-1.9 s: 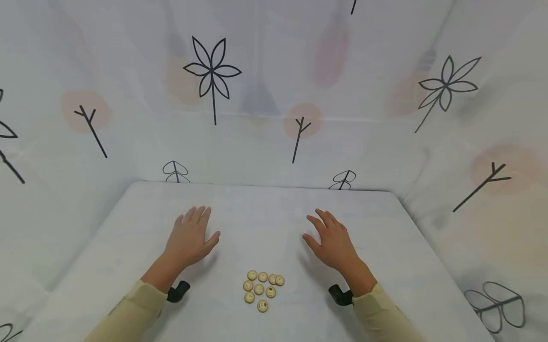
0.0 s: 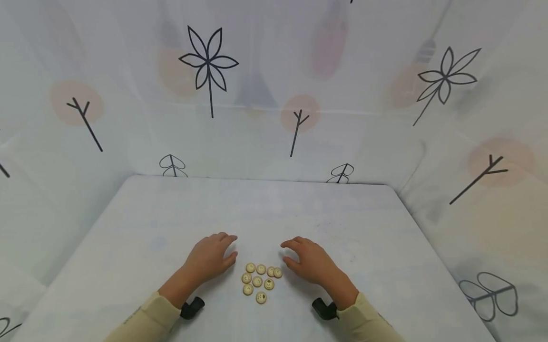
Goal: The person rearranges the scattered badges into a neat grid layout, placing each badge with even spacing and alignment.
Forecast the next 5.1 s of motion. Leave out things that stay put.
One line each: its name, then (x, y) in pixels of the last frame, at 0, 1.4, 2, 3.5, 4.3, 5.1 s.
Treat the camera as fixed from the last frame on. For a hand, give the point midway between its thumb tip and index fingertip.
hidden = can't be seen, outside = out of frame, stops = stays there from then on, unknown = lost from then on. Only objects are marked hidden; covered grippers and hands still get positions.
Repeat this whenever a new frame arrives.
round cream badge: (277, 273) (277, 273) (277, 273) (271, 253) (268, 241) (266, 228)
left hand: (243, 248) (261, 267) (261, 269) (250, 267) stops
right hand: (290, 255) (285, 275) (285, 276) (277, 256) (273, 243) (272, 229)

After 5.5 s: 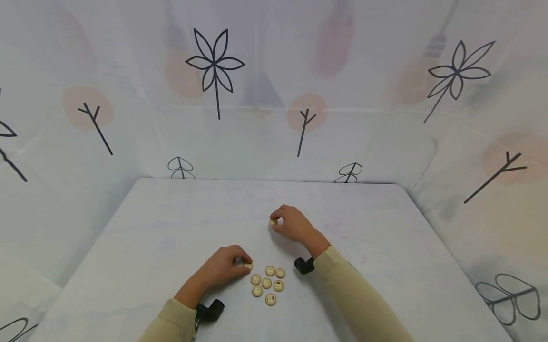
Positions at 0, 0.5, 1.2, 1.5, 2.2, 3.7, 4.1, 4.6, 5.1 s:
round cream badge: (273, 222) (273, 217) (279, 214) stops
right hand: (279, 223) (279, 218) (285, 214) (288, 215) (289, 216) (285, 230) (281, 236) (276, 247) (274, 258)

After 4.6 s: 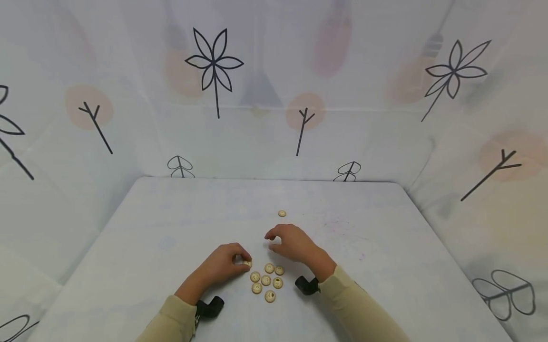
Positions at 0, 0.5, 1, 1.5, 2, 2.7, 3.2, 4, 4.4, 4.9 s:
round cream badge: (269, 268) (269, 268) (269, 268) (269, 268) (269, 268) (267, 267) (266, 256) (265, 238) (267, 231) (268, 225)
right hand: (275, 245) (273, 255) (272, 265) (274, 270) (275, 271) (273, 270) (271, 260) (271, 241) (272, 233) (274, 226)

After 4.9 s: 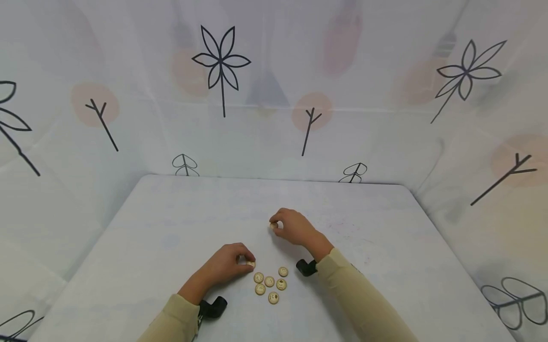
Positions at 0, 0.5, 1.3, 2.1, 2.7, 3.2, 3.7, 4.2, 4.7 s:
round cream badge: (272, 226) (275, 220) (276, 215) stops
right hand: (279, 227) (281, 221) (282, 215) (280, 214) (280, 214) (281, 214) (283, 215) (282, 219) (282, 227)

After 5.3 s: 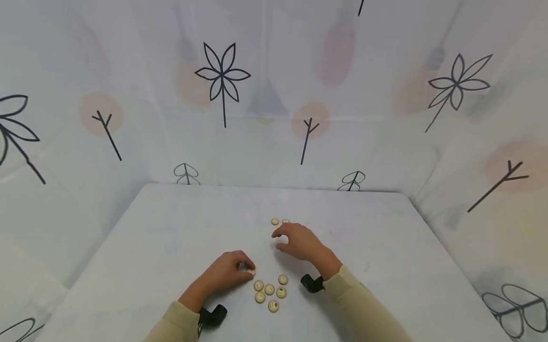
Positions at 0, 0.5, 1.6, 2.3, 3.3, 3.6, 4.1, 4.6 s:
round cream badge: (283, 279) (283, 279) (283, 279) (283, 279) (282, 279) (281, 278) (279, 270) (278, 260)
right hand: (282, 244) (285, 252) (292, 271) (289, 281) (287, 284) (287, 283) (285, 273) (284, 262)

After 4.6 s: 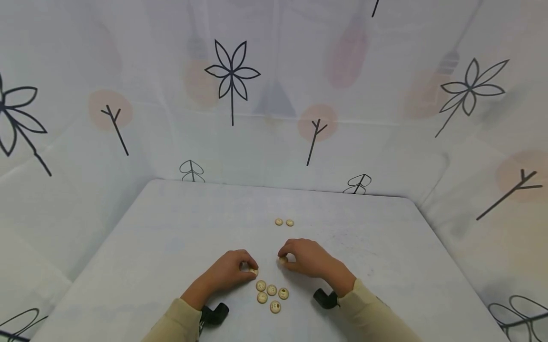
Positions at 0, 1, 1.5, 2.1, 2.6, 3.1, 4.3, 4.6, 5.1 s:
round cream badge: (282, 261) (279, 240) (276, 232) (274, 226) (272, 223) (270, 221) (266, 221) stops
right hand: (288, 264) (285, 243) (282, 235) (279, 228) (279, 223) (276, 219) stops

